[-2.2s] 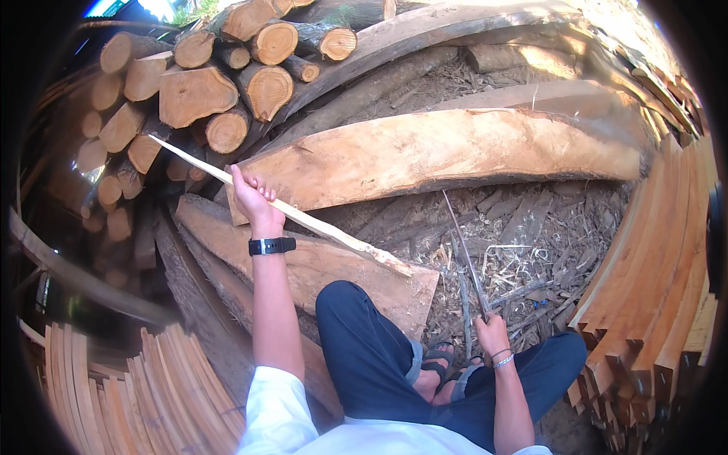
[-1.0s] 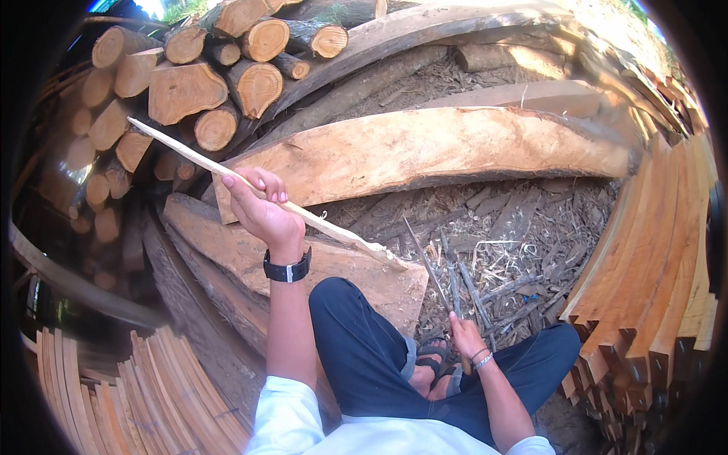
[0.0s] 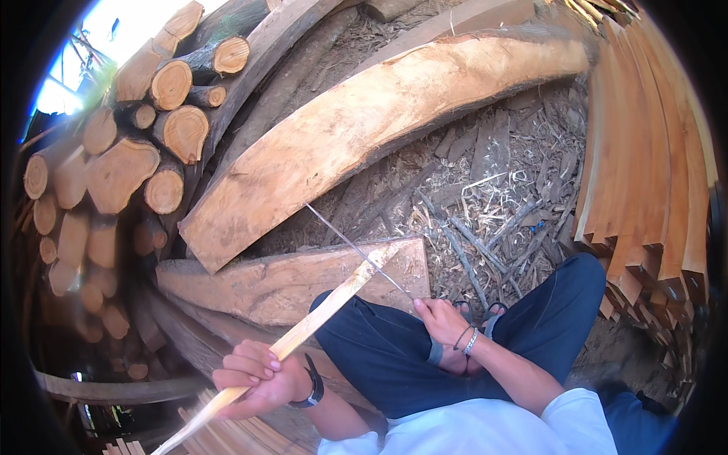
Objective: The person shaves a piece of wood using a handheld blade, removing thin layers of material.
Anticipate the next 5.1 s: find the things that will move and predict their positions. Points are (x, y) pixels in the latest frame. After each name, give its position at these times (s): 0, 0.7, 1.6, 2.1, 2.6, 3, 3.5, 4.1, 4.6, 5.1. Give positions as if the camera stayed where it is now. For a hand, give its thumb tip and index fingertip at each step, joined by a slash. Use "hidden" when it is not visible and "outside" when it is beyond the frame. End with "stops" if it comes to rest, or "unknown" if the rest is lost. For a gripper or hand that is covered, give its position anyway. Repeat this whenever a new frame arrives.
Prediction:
long pale wooden stick: (301, 331) (325, 348) (335, 347) (337, 346) (339, 349) (341, 347) stops
long metal machete: (367, 259) (354, 276) (352, 284) (360, 270) (369, 271) (370, 269) (363, 271) (356, 253) (346, 272) (365, 267)
left hand: (215, 416)/(251, 382) outside/(274, 424) outside/(285, 427) outside/(288, 428) outside/(294, 431) stops
right hand: (417, 301)/(427, 318) (405, 304)/(422, 316) (406, 302)/(428, 312) (408, 296)/(427, 310) (410, 293)/(431, 308) (409, 291)/(431, 306) (406, 296)/(428, 310) (408, 287)/(423, 302) (404, 295)/(423, 309) (409, 289)/(430, 303)

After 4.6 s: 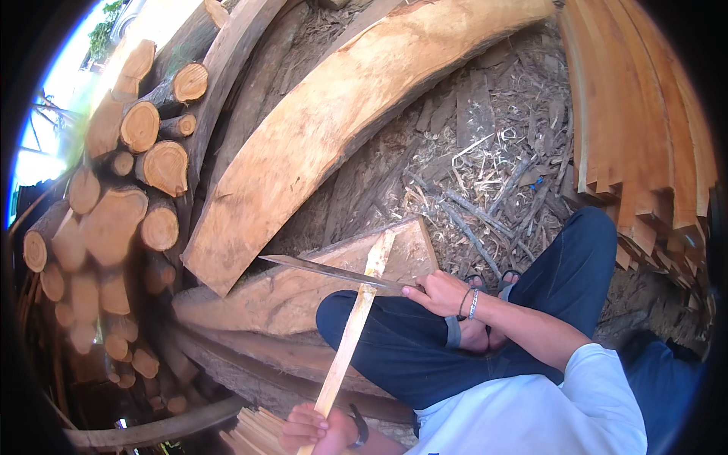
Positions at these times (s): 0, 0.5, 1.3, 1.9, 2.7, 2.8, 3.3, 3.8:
long metal machete: (344, 274) (362, 265) (371, 260) (367, 266) (370, 266) (359, 276) (341, 286) (354, 271)
right hand: (406, 287)/(430, 296) (410, 279)/(436, 288) (417, 275)/(444, 285) (414, 284)/(442, 291) (416, 282)/(444, 292) (413, 291)/(437, 297) (407, 296)/(433, 301) (415, 285)/(440, 294)

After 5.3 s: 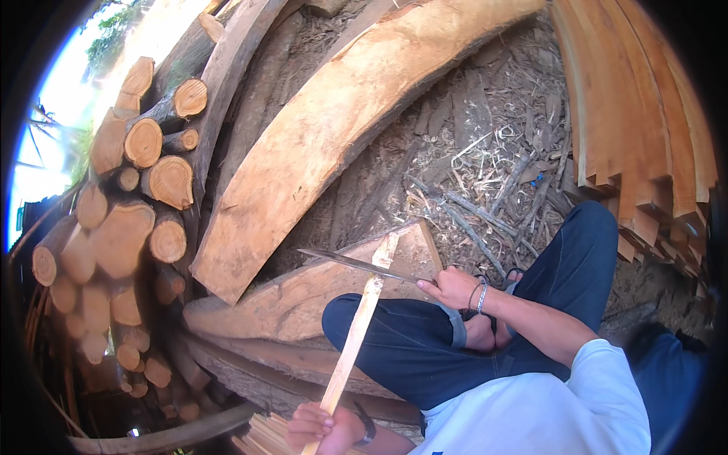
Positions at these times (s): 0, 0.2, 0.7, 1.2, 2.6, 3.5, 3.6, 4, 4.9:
long pale wooden stick: (349, 353) (348, 349) (347, 350) (351, 345) (330, 347) (328, 343) stops
long metal machete: (366, 266) (372, 265) (346, 282) (383, 252) (385, 262) (378, 256) (383, 255) (375, 254) (382, 257)
left hand: outside/(318, 436) outside/(314, 434) outside/(316, 439) outside/(317, 434) outside/(282, 424) (262, 442)/(293, 398) stops
right hand: (419, 284)/(445, 294) (420, 278)/(446, 289) (410, 295)/(433, 299) (427, 272)/(449, 287) (431, 279)/(454, 292) (424, 278)/(447, 293) stops

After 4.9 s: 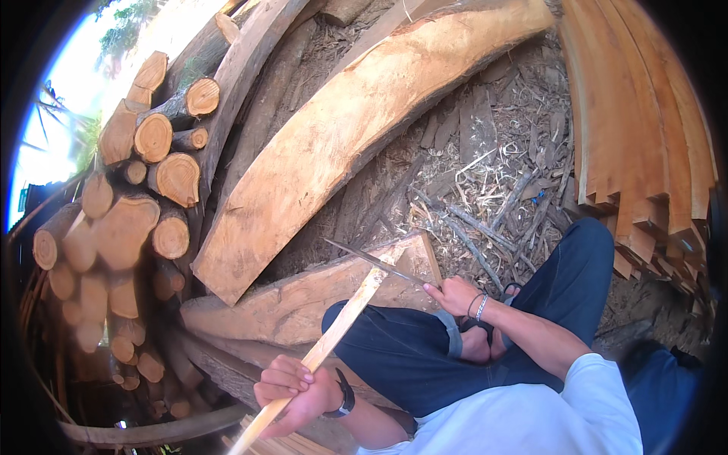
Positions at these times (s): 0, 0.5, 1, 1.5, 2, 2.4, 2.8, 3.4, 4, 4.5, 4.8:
long metal machete: (383, 265) (381, 264) (386, 265) (385, 267) (388, 266) (391, 257) (369, 263) (391, 259) (395, 258) (373, 267) (393, 262)
left hand: (256, 438)/(289, 394) (252, 438)/(284, 397) (258, 440)/(290, 398) (256, 440)/(289, 399) (259, 441)/(292, 400) (260, 438)/(293, 395) (262, 439)/(294, 396) (261, 436)/(293, 393) (269, 443)/(300, 398) (259, 439)/(291, 398) (271, 448)/(302, 404)

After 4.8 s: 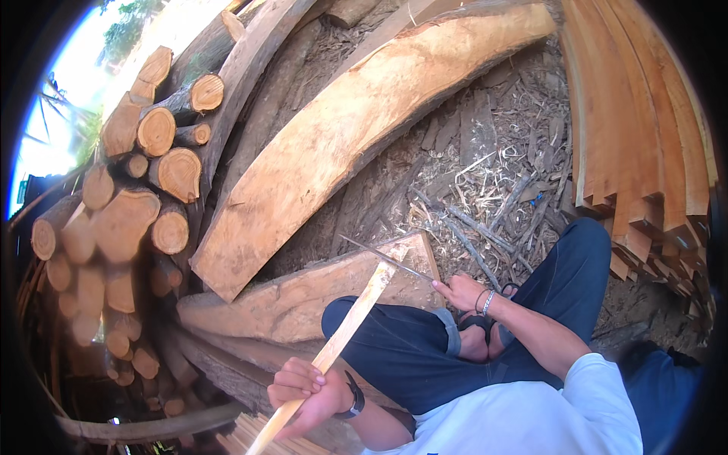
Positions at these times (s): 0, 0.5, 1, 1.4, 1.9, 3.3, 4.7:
left hand: (272, 442)/(303, 397) (268, 442)/(298, 399) (255, 436)/(287, 398) (262, 441)/(292, 401) (274, 451)/(301, 409) (256, 412)/(294, 406) (248, 406)/(283, 404)

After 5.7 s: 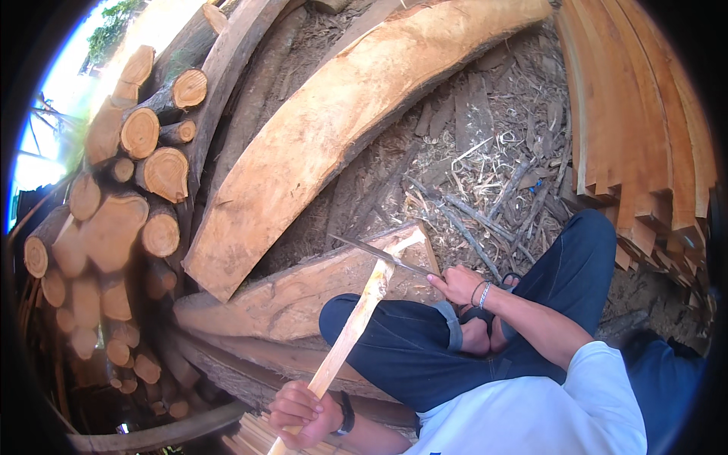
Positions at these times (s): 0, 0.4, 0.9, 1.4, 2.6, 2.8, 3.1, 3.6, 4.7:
long metal machete: (387, 257) (395, 252) (388, 260) (396, 253) (397, 252) (404, 243) (407, 249) (410, 248) (386, 263)
left hand: (278, 430)/(304, 424) (301, 438)/(314, 427) (277, 428)/(302, 422) (268, 421)/(295, 418) (266, 421)/(294, 419) (264, 419)/(290, 419) (260, 418)/(289, 418) (259, 417)/(290, 415) (262, 446)/(291, 416)
right hand: (429, 280)/(452, 292) (431, 278)/(451, 292) (432, 280)/(453, 295) (432, 275)/(453, 290) (435, 271)/(455, 286) (438, 266)/(458, 280) (439, 269)/(459, 277) (442, 280)/(457, 278) (435, 286)/(451, 296)

